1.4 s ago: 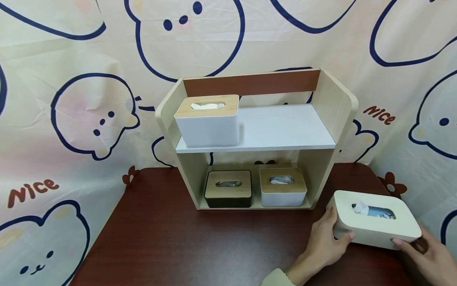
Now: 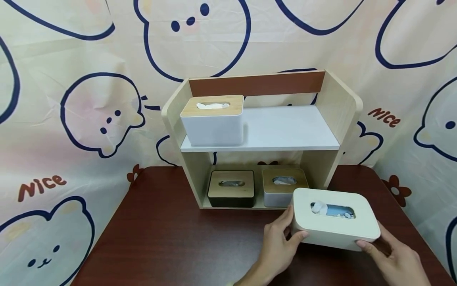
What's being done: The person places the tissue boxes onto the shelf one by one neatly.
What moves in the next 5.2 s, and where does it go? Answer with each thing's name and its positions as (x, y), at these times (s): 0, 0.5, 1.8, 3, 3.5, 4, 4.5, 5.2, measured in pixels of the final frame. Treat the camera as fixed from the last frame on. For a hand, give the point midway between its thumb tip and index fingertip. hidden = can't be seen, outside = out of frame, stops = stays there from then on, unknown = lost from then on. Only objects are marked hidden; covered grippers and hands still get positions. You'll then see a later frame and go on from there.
large cream tissue box: (334, 218) (314, 218) (279, 212) (285, 191) (289, 180) (297, 164) (299, 141) (297, 116)
left hand: (296, 217) (277, 218) (243, 218) (244, 196) (244, 183) (247, 164) (249, 141) (253, 120)
right hand: (361, 226) (340, 225) (305, 218) (316, 197) (322, 183) (333, 166) (334, 144) (325, 118)

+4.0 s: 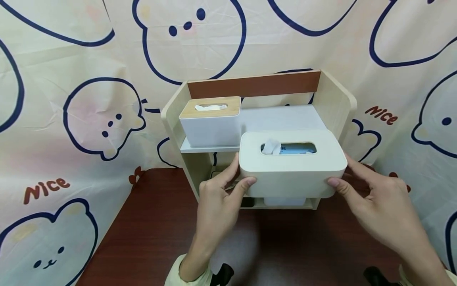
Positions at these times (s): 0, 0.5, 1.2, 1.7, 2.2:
large cream tissue box: (292, 162) (294, 140) (292, 116) stops
left hand: (243, 163) (245, 141) (250, 120) stops
right hand: (328, 164) (328, 143) (319, 117) (319, 112) (320, 113)

